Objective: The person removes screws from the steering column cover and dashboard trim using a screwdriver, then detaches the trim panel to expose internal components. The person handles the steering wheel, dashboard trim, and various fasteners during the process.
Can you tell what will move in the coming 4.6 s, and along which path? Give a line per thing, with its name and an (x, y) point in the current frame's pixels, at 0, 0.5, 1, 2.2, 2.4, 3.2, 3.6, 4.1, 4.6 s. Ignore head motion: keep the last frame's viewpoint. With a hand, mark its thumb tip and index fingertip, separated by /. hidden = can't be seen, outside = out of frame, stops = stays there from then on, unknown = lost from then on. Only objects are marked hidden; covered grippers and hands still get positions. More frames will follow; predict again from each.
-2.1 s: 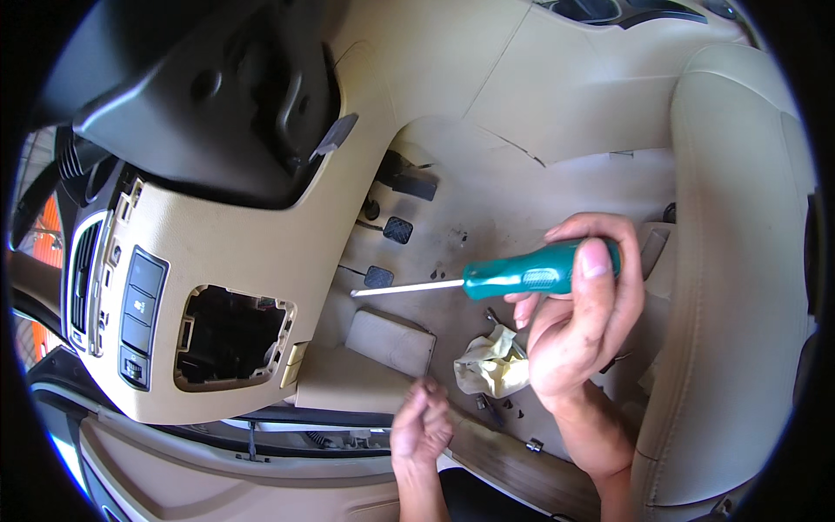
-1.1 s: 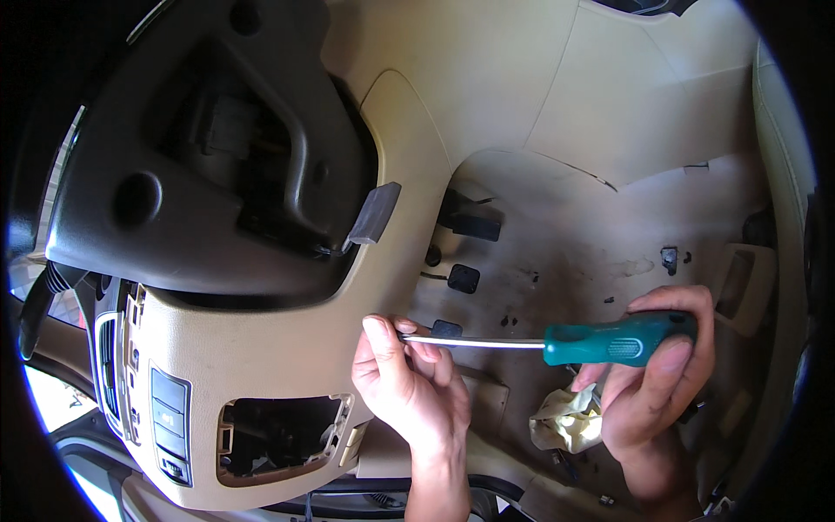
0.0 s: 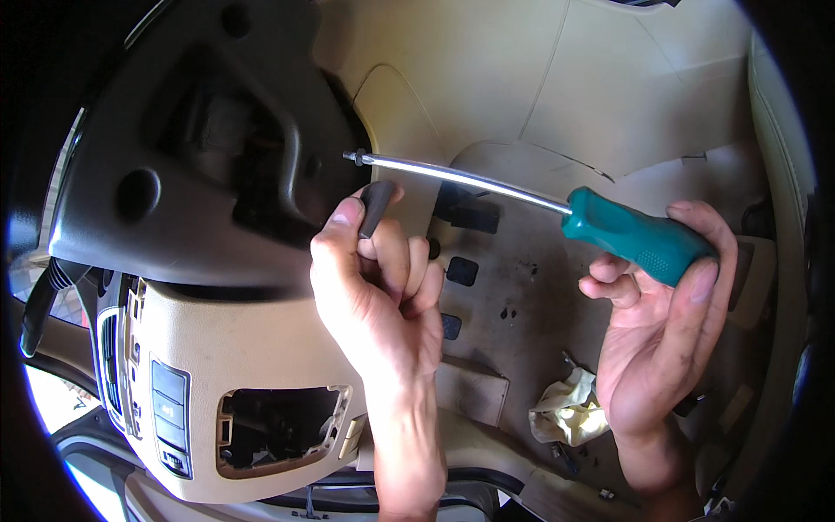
green-handled screwdriver: (583, 214) (520, 199) (494, 200) (453, 218) (453, 212) (455, 210) (478, 229) (485, 227) (472, 242)
small dark screw: (354, 157) (319, 163) (309, 167) hidden hidden hidden hidden hidden hidden
left hand: (329, 202)/(404, 177) (299, 235)/(375, 183) (367, 276)/(292, 245) (358, 267)/(303, 228) (371, 240)/(416, 217) (359, 192)/(429, 147) (419, 178)/(483, 180) (426, 176)/(482, 179) (413, 183)/(483, 199)
right hand: (726, 270)/(674, 198) (670, 240)/(625, 175) (645, 238)/(605, 173) (545, 206)/(515, 234) (560, 181)/(533, 232) (561, 268)/(570, 220) (579, 223)/(563, 247) (558, 244)/(558, 229) (553, 222)/(554, 219)

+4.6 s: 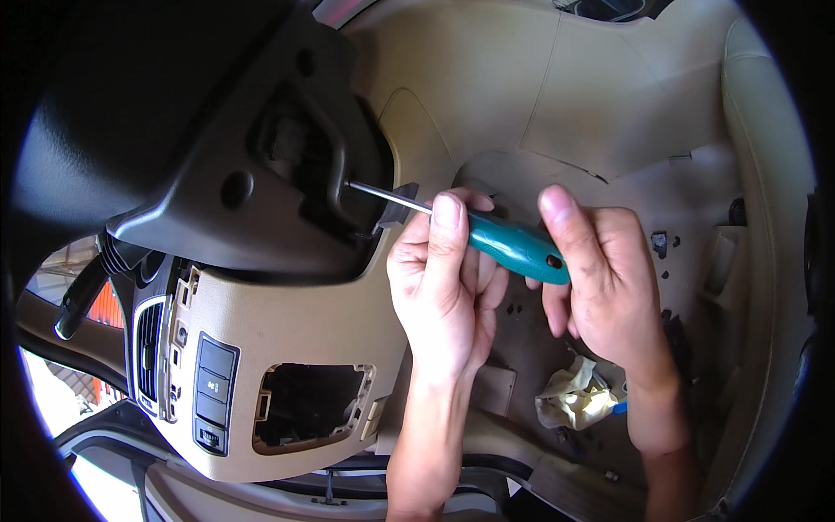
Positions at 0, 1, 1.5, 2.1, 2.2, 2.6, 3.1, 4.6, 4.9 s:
green-handled screwdriver: (480, 231) (486, 219) (479, 227) (478, 219) (471, 223) (482, 200) (476, 194) (558, 243) (550, 303)
small dark screw: hidden hidden hidden hidden hidden hidden hidden (516, 312) (490, 311)
left hand: (436, 188)/(487, 199) (438, 188)/(487, 192) (428, 197)/(487, 196) (427, 188)/(484, 191) (432, 189)/(486, 189) (432, 164)/(483, 168) (422, 175)/(487, 178) (517, 318)/(535, 318) (430, 301)/(451, 291)
right hand: (538, 213)/(542, 213) (549, 208)/(549, 208) (544, 242)/(545, 234) (564, 230)/(560, 233) (547, 222)/(541, 243) (538, 233)/(545, 187) (536, 232)/(541, 193) (609, 232)/(602, 252) (598, 288)/(598, 270)

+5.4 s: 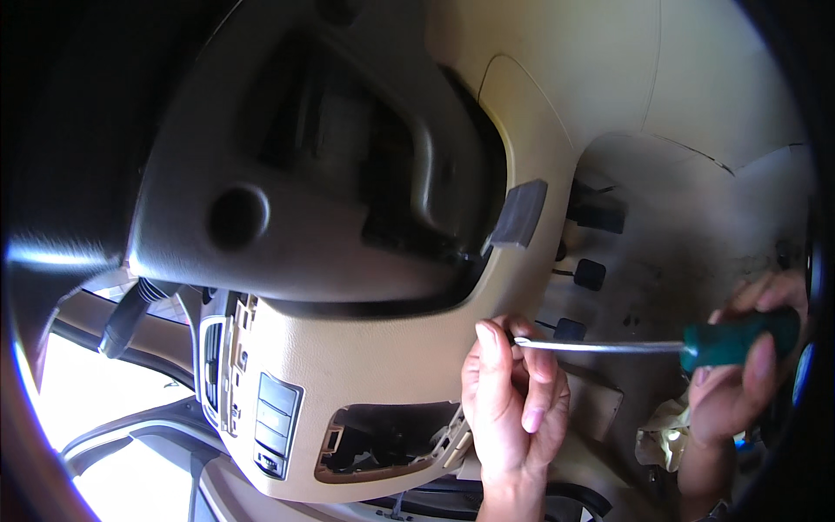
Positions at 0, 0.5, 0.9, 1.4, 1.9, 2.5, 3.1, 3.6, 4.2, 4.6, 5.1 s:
green-handled screwdriver: (697, 347) (696, 389) (691, 430) (700, 351) (722, 416) (667, 448) (599, 414) (511, 391) (501, 341) (567, 270) (572, 273)
small dark screw: (511, 341) (458, 369) (389, 400) (386, 301) (294, 277) (241, 264) hidden hidden hidden hidden hidden
left hand: (459, 332)/(519, 333) (385, 412)/(463, 378) (280, 407)/(365, 349) (461, 392)/(486, 281) (419, 418)/(513, 314) (340, 431)/(521, 328) (323, 351)/(425, 279) (293, 313)/(370, 243) (308, 288)/(387, 228) (361, 224)/(446, 209) (345, 212)/(442, 188)
right hand: (754, 358)/(759, 295) (750, 432)/(761, 323) (768, 385)/(775, 335) (717, 393)/(770, 299) unknown

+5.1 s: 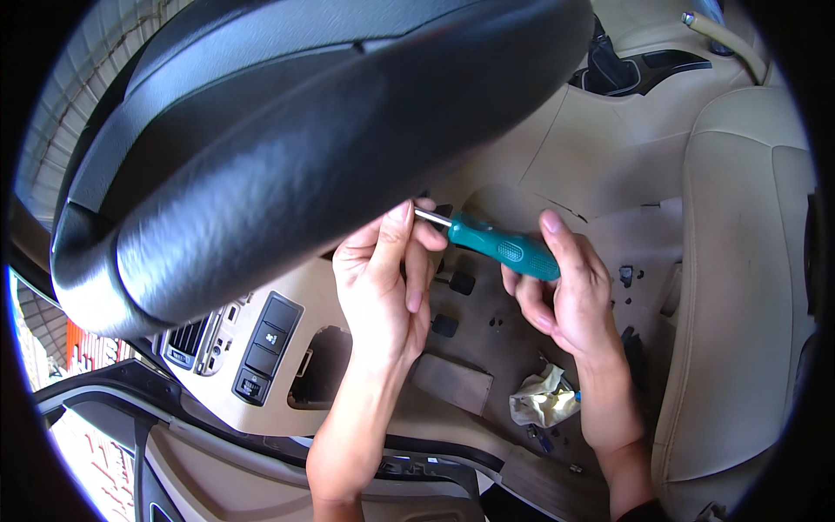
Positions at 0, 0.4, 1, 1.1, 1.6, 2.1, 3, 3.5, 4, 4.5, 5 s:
green-handled screwdriver: (467, 235) (471, 225) (469, 222) (465, 230) (468, 223) (472, 229) (469, 222) (468, 227) (477, 219) stops
left hand: (387, 202)/(425, 202) (372, 193)/(426, 185) (383, 183)/(437, 192) (383, 187)/(435, 200) (385, 171)/(440, 194) (385, 184)/(438, 196) (382, 187)/(442, 190) (395, 180)/(450, 206) (394, 175)/(453, 200) (393, 175)/(450, 192) (390, 175)/(444, 186)
right hand: (554, 221)/(522, 279) (523, 281)/(543, 232) (529, 246)/(531, 226) (501, 260)/(515, 223) (522, 212)/(514, 250) (518, 255)/(517, 242) (502, 256)/(513, 217) (513, 214)/(514, 229) (525, 258)/(530, 240) (532, 213)/(513, 241) (536, 187)/(511, 239)

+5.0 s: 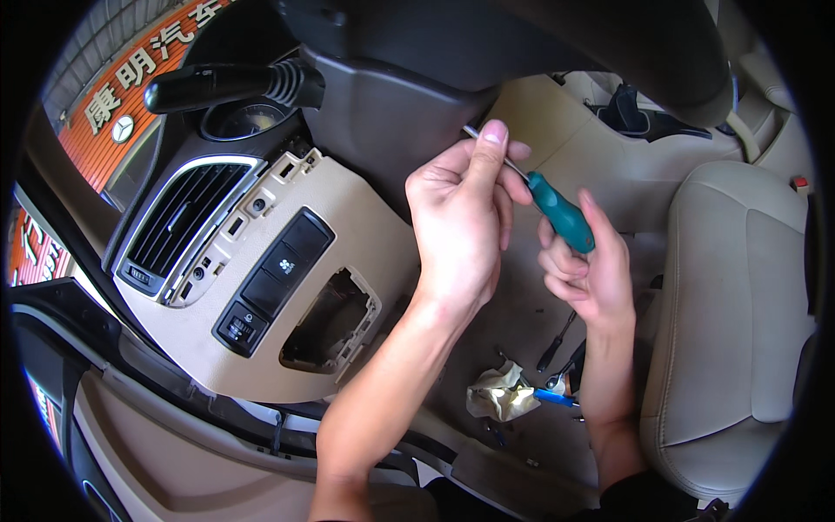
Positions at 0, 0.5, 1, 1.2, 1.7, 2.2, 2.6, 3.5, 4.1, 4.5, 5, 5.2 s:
green-handled screwdriver: (539, 187) (560, 177) (547, 180) (543, 182) (545, 184) (549, 179) (550, 176) (562, 172) (565, 173) (557, 174) (544, 185) (559, 180)
left hand: (491, 121)/(526, 150) (499, 120)/(536, 142) (496, 122)/(529, 150) (491, 124)/(527, 152) (493, 127)/(527, 153) (497, 120)/(533, 149) (503, 122)/(541, 156) (508, 108)/(544, 149) (387, 128)/(284, 125) (406, 93)/(335, 75) (402, 94)/(347, 87) (401, 94)/(341, 84)
right hand: (588, 179)/(553, 217) (585, 212)/(591, 185) (575, 211)/(574, 189) (574, 214)/(571, 192) (574, 214)/(572, 192) (577, 217)/(582, 188) (572, 212)/(583, 181) (617, 175)/(580, 200) (602, 193)/(581, 179) (592, 173)/(553, 199) (584, 187)/(560, 223) (575, 199)/(577, 186)

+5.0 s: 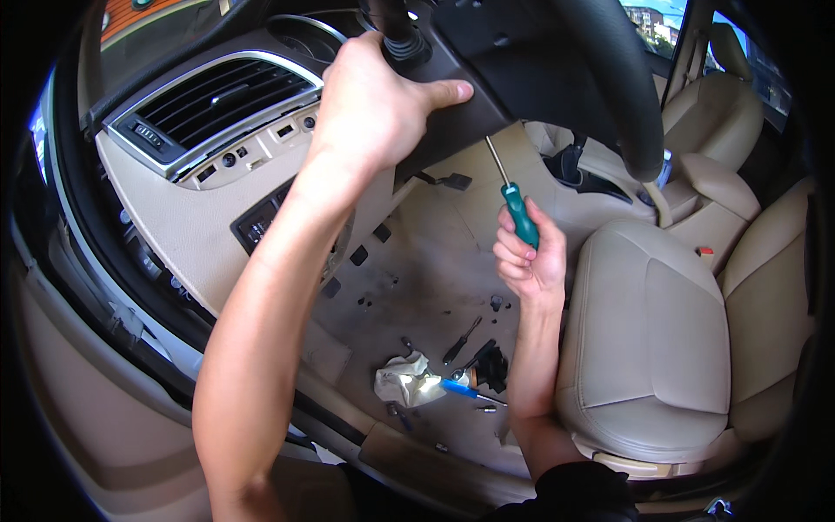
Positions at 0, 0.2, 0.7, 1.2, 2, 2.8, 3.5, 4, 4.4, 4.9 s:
green-handled screwdriver: (511, 194) (523, 194) (515, 195) (518, 190) (514, 190) (501, 246) (499, 295) (493, 295) (496, 296) (507, 272)
small dark screw: hidden hidden hidden hidden hidden hidden (455, 225) (467, 222) (497, 194) hidden
left hand: (461, 95)/(408, 66) (462, 94)/(405, 62) (457, 99)/(396, 68) (463, 96)/(385, 64) (459, 99)/(399, 73) (437, 318)/(449, 310) (457, 211)/(445, 176) (463, 210)/(467, 175) (496, 197)/(504, 172) (491, 184)/(496, 151)
right hand: (541, 203)/(516, 224) (534, 209)/(533, 203) (536, 212)/(519, 214) (528, 205)/(516, 213) (528, 205)/(519, 203) (519, 259)/(503, 253) (509, 311)/(507, 291) (506, 314)/(502, 294) (520, 300)/(490, 306) (516, 293)/(513, 278)

